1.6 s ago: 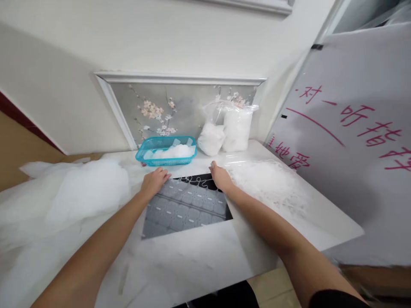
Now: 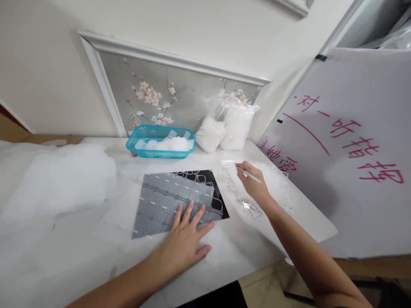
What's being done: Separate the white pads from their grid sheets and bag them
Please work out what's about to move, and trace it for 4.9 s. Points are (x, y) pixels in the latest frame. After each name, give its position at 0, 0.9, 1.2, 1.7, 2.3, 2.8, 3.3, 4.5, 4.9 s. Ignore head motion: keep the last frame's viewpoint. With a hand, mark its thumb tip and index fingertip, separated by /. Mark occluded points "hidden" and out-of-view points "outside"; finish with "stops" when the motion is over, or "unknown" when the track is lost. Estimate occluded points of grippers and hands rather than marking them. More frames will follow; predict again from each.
white pen-shaped craft knife: (250, 176) (223, 203) (223, 201) (246, 163) (210, 200) (211, 203) (233, 156) (197, 210) (222, 156)
translucent white grid sheet: (179, 217) (177, 217) (177, 217) (175, 220) (175, 220) (175, 219) (175, 223) (174, 224) (172, 227)
small stack of white pads: (232, 169) (206, 194) (206, 194) (227, 161) (195, 193) (195, 193) (216, 158) (187, 186) (205, 157)
left hand: (208, 246)/(216, 222) (208, 248)/(208, 216) (209, 248)/(209, 216) (208, 250)/(208, 216) (189, 239)/(192, 213) (189, 241)/(192, 214) (188, 241)/(193, 214) (188, 244)/(192, 216) (188, 240)/(189, 209)
right hand: (237, 171)/(236, 174) (209, 205)/(214, 207) (210, 205)/(213, 207) (231, 161)/(235, 167) (198, 203)/(203, 206) (197, 205)/(199, 208) (220, 157)/(226, 161) (185, 203)/(184, 206) (210, 156)/(214, 160)

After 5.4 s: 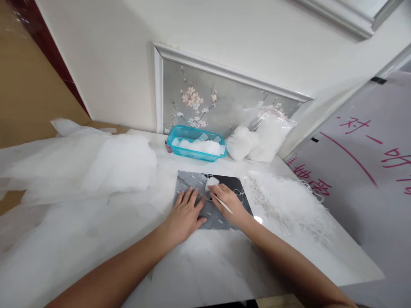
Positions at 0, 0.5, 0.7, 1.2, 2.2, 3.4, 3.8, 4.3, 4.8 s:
white pen-shaped craft knife: (222, 204) (223, 199) (226, 196) (224, 201) (222, 127) (223, 192) (224, 191) (211, 210) (241, 157)
small stack of white pads: (212, 184) (210, 186) (210, 187) (210, 186) (210, 125) hidden hidden hidden hidden
small stack of white pads: hidden hidden hidden hidden hidden hidden hidden (208, 187) (223, 156)
left hand: (204, 217)/(205, 199) (207, 232)/(207, 207) (207, 237)/(206, 210) (206, 237)/(207, 210) (211, 219)/(209, 199) (206, 211)/(201, 194) stops
right hand: (214, 193)/(208, 190) (211, 196)/(211, 197) (211, 198)/(215, 201) (209, 200)/(209, 203) (214, 126)/(213, 127) (208, 194)/(213, 197) (208, 192)/(212, 196) (205, 194)/(205, 198) (225, 157)/(228, 162)

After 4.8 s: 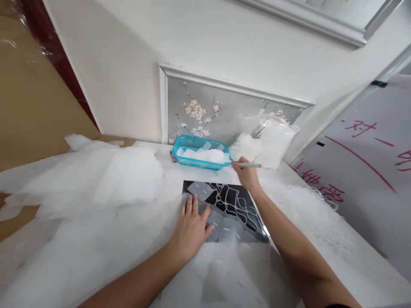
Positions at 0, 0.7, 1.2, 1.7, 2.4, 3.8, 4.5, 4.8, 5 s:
white pen-shaped craft knife: (247, 165) (220, 191) (218, 193) (216, 190) (215, 185) (217, 170) (218, 198) (219, 210) (223, 203)
small stack of white pads: (229, 164) (203, 189) (203, 189) (201, 184) (198, 178) (198, 184) (199, 191) stops
left hand: (212, 224)/(208, 205) (204, 220)/(201, 208) (204, 221)/(202, 211) (203, 221)/(202, 209) (202, 220)/(202, 209) (201, 198)/(199, 199) (200, 193)/(199, 197) (199, 194)/(198, 199) (197, 197)/(196, 204)
right hand: (231, 166)/(234, 170) (204, 196)/(208, 200) (205, 198)/(209, 200) unknown

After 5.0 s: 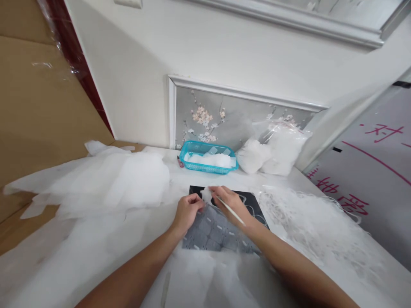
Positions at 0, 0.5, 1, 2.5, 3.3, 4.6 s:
white pen-shaped craft knife: (230, 210) (255, 177) (247, 183) (246, 159) (278, 231) (308, 211)
translucent white grid sheet: (220, 240) (221, 238) (222, 241) (221, 240) (223, 240) (231, 214)
small stack of white pads: (206, 194) (222, 186) (215, 197) (220, 152) hidden hidden
left hand: (204, 202)/(202, 208) (199, 193)/(195, 187) (209, 193)/(214, 197) (214, 219)/(214, 210) (207, 185)/(208, 185) (262, 269)/(268, 244)
right hand: (215, 194)/(210, 193) (238, 176)/(242, 182) (230, 184)/(234, 189) (227, 151)/(230, 157) (260, 219)/(263, 223) (286, 207)/(286, 210)

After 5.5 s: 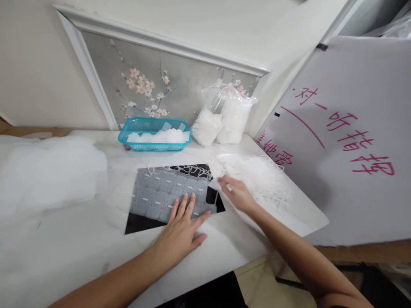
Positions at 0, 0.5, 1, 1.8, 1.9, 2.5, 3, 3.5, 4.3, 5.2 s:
white pen-shaped craft knife: (230, 190) (223, 211) (220, 200) (246, 152) (225, 168) (206, 195) (204, 212) (202, 191) (193, 195) (183, 227)
translucent white grid sheet: (172, 194) (171, 196) (171, 197) (171, 200) (171, 199) (170, 200) (169, 200) (170, 203) (168, 205) (165, 205)
small stack of white pads: (215, 184) (200, 186) (201, 189) (225, 155) (207, 164) (189, 189) (191, 184) (185, 171) (175, 189) (176, 185)
left hand: (203, 233)/(211, 212) (200, 231)/(198, 205) (197, 234)/(199, 209) (196, 233)/(196, 205) (192, 229)/(190, 202) (186, 228)/(188, 206) (184, 229)/(189, 207) (178, 224)/(177, 200) (170, 226)/(175, 206) (170, 227)/(176, 205)
right hand: (223, 184)/(223, 187) (209, 196)/(203, 195) (205, 202)/(210, 205) (225, 154)/(232, 158) (213, 167)/(214, 168) (192, 199)/(198, 202) (194, 193)/(192, 193) (191, 177)/(187, 175) (178, 199)/(182, 203) (177, 208)/(173, 209)

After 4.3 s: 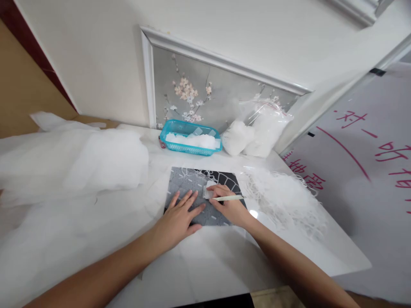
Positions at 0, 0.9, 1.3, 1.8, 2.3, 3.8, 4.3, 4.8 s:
white pen-shaped craft knife: (227, 198) (215, 228) (255, 155) (207, 133) (216, 192) (215, 182) (208, 191) (209, 179)
small stack of white pads: (209, 189) (209, 186) (226, 166) (195, 135) hidden hidden hidden hidden
small stack of white pads: hidden hidden hidden hidden hidden (195, 175) (191, 183) (195, 177)
left hand: (200, 224)/(205, 206) (198, 225)/(206, 205) (200, 227)/(206, 208) (201, 233)/(207, 210) (197, 224)/(199, 202) (192, 220)/(186, 198) (188, 222)/(188, 200) (189, 222)/(189, 202)
right hand: (212, 199)/(216, 204) (209, 208)/(205, 208) (234, 159)/(241, 161) (200, 132)/(203, 134) (199, 193)/(203, 196) (204, 177)/(203, 179) (193, 193)/(197, 197) (202, 176)/(203, 179)

